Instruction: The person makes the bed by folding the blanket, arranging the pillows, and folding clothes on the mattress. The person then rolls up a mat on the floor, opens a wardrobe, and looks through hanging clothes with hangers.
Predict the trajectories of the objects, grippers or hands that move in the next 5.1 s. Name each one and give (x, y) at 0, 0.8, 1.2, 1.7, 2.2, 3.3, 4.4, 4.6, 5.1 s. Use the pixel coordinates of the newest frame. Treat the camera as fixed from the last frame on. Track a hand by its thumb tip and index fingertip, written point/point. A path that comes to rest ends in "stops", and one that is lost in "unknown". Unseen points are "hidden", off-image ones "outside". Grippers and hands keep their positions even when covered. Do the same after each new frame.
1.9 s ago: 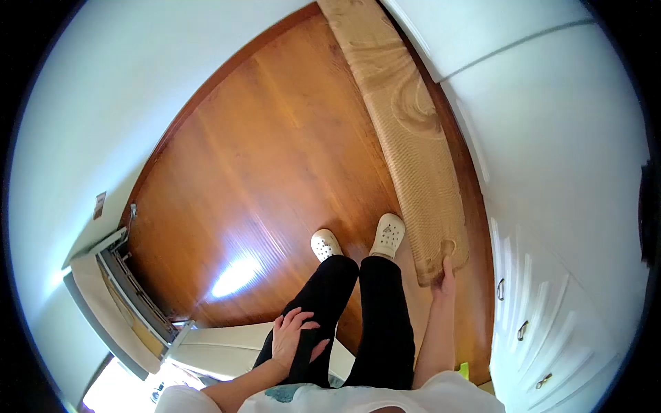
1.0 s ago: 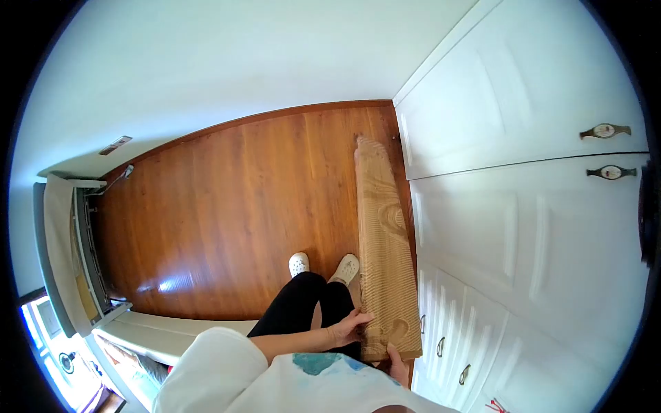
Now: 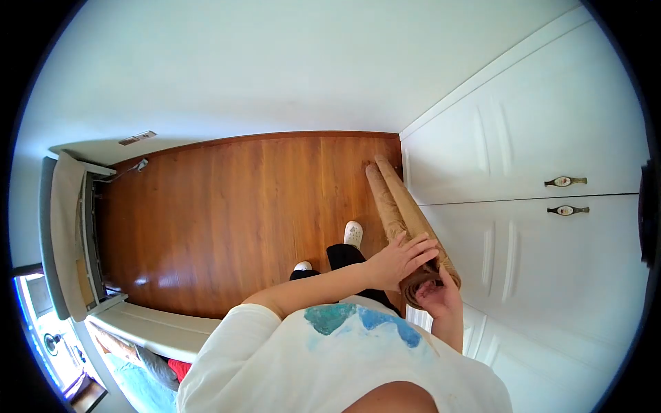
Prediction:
rolled brown mat: (408, 227) (476, 159) (458, 177) (401, 197) (229, 240) (72, 177) (39, 176) (38, 167) (39, 164)
left hand: (406, 287)/(437, 255) (456, 175)/(460, 131) (445, 195)/(446, 151) (393, 213)/(378, 191) (227, 271)/(202, 246) (70, 194)/(60, 187) (39, 186)/(34, 187) (38, 176)/(34, 179) (40, 171)/(34, 175)
right hand: (443, 266)/(437, 267) (489, 170)/(494, 152) (472, 171)/(461, 148) (431, 190)/(410, 170) (262, 218)/(240, 206) (76, 161)/(78, 158) (40, 165)/(40, 161) (39, 157)/(41, 150) (39, 158)/(43, 153)

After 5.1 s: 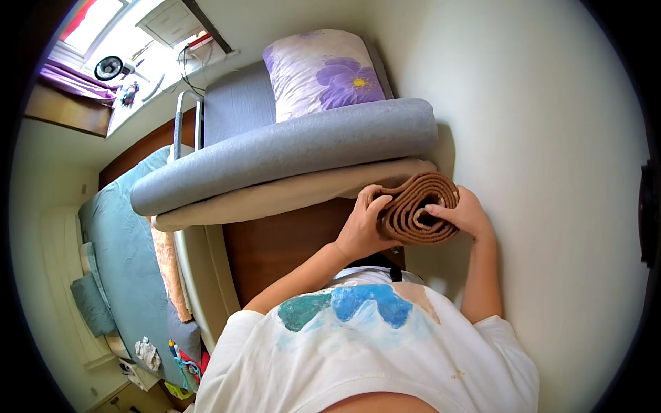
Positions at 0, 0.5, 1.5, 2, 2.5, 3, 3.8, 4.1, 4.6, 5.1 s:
rolled brown mat: (418, 209) (406, 221) (407, 200) (392, 232) (394, 231) (415, 243) (407, 209) (404, 213) (391, 216) (397, 222)
left hand: (398, 239)/(391, 195) (390, 246)/(367, 199) (396, 207)/(367, 169) (371, 243)/(350, 214) (403, 284)/(399, 241) (409, 261)/(416, 228) (360, 255)/(358, 246) (329, 269)/(326, 261) (298, 287)/(293, 283) (299, 290)/(294, 287)
right hand: (433, 206)/(440, 194) (432, 207)/(429, 192) (425, 185)/(427, 172) (422, 201)/(428, 187) (422, 181)/(430, 181) (453, 229)/(464, 226) (434, 227)/(453, 204) (431, 233)/(447, 204) (411, 240)/(410, 197) (424, 231)/(429, 190)

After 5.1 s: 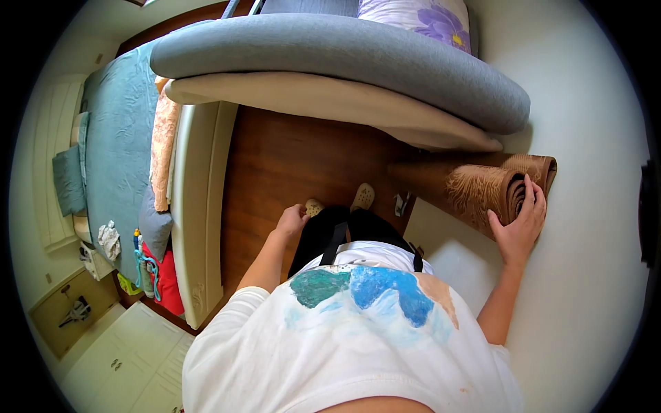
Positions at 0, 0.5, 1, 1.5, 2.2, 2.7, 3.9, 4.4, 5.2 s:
rolled brown mat: (475, 190) (459, 192) (439, 197) (417, 241) hidden hidden hidden hidden hidden
left hand: (309, 215)/(304, 209) (290, 226)/(286, 220) (264, 238)/(260, 233) (248, 253)/(245, 250) (248, 284)/(248, 284) (251, 294)/(252, 296) (269, 338)/(276, 338) (267, 354)/(273, 352) (282, 384)/(283, 381)
right hand: (498, 213)/(528, 178) (493, 191)/(531, 175) (480, 205)/(522, 188) (336, 240)/(334, 220) (257, 191)/(254, 180) (206, 170)/(204, 165) (175, 279)/(175, 277) (189, 330)/(188, 328) (222, 377)/(222, 376)

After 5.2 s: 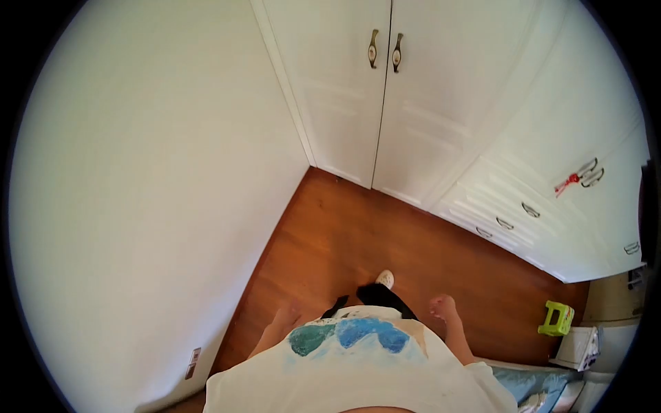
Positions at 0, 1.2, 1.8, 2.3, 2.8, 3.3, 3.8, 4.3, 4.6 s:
white wardrobe door: (449, 88) (440, 77) (456, 86) (533, 120) (556, 169) (557, 187) (547, 184) (544, 186) (534, 177)
white wardrobe door: (330, 77) (330, 77) (330, 77) (330, 77) (331, 34) (312, 30) (259, 53) (226, 63) (232, 62)
left hand: (298, 310)/(297, 312) (272, 242)/(271, 246) (312, 162)/(312, 161) (365, 67)/(363, 58) (381, 53)/(377, 52) (353, 59)/(355, 72) (269, 84)/(280, 99) (231, 94)/(248, 101) (237, 92)/(252, 105)
right hand: (432, 301)/(430, 302) (390, 46)/(389, 54) (395, 68)/(391, 80) (443, 126)/(431, 145) (493, 212)/(495, 205) (519, 244)/(524, 238) (531, 248)/(535, 242) (518, 248)/(532, 246) (513, 234)/(527, 233)

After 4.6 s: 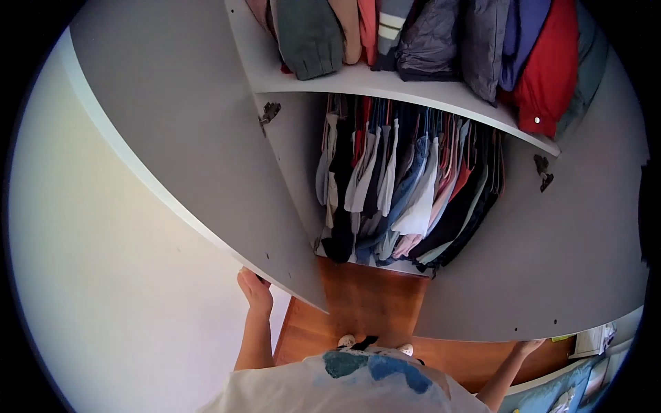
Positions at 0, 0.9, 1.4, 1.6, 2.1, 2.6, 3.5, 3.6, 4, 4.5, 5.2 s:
white wardrobe door: (547, 253) (549, 243) (550, 235) (547, 232) (503, 214) (474, 193) (558, 253) (563, 256) (562, 250) (534, 235) (534, 235)
white wardrobe door: (201, 155) (196, 158) (202, 161) (202, 158) (290, 146) (328, 131) (191, 148) (181, 149) (172, 162) (179, 165) (179, 165)
left hand: (240, 265)/(262, 273) (238, 268)/(258, 271) (236, 270)/(252, 263) (242, 266)/(262, 262) (316, 244)/(326, 257) (384, 201)/(383, 211) (226, 267)/(239, 256) (213, 266)/(223, 255) (186, 277)/(195, 261) (232, 250)/(212, 245) (365, 143)/(349, 122)
right hand: (538, 329)/(547, 318) (514, 322)/(512, 310) (506, 310)/(493, 305) (499, 304)/(485, 302) (456, 258)/(451, 259) (433, 223)/(436, 230) (523, 319)/(512, 313) (536, 325)/(530, 316) (556, 317)/(556, 310) (529, 334)/(523, 339) (433, 307)/(432, 313)

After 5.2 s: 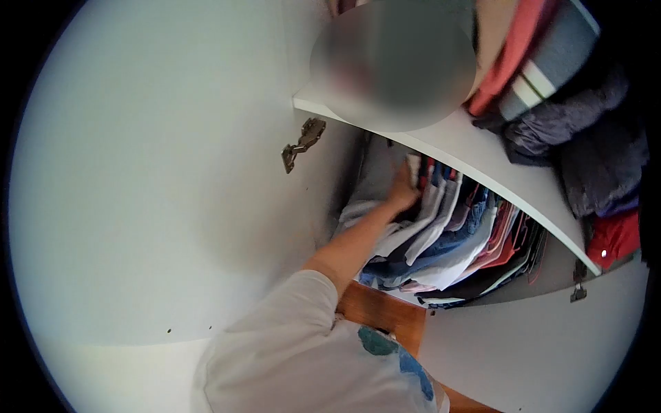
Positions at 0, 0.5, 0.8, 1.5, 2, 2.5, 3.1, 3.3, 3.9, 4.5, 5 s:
pink wire hanger: hidden (396, 156) (383, 180) (434, 257) (444, 275) (440, 272) (443, 275) (441, 275) (433, 278) (432, 279) (438, 282)
light gray garment: (370, 181) (370, 181) (370, 181) (370, 181) (355, 194) (340, 176) stops
cream garment: (411, 170) (411, 170) (411, 170) (411, 170) (411, 170) (368, 197) (362, 163) stops
black garment: (408, 210) (408, 210) (408, 210) (408, 210) (408, 210) (408, 210) (379, 208) (372, 210) (374, 185) stops
red garment: (424, 178) (424, 178) (424, 178) (424, 178) (424, 178) (424, 178) (424, 178) (424, 178) (420, 195) (391, 175) (383, 177)
left hand: (416, 191)/(403, 157) (400, 169)/(396, 168) (394, 208)/(389, 211) (387, 181)/(385, 171) (350, 155)/(347, 140) (369, 165)/(371, 147) (375, 169)/(379, 156) (390, 164)/(385, 154) (427, 190)/(423, 170) (387, 172)/(384, 167) (427, 193)/(420, 179)
right hand: (432, 369)/(429, 374) (436, 311)/(437, 316) (421, 249)/(422, 240) (460, 263)/(455, 277) (463, 278)/(457, 291) (460, 272)/(454, 286) (461, 278)/(456, 290) (459, 281)/(455, 293) (448, 279)/(443, 290) (451, 277)/(447, 288) (457, 279)/(453, 290)

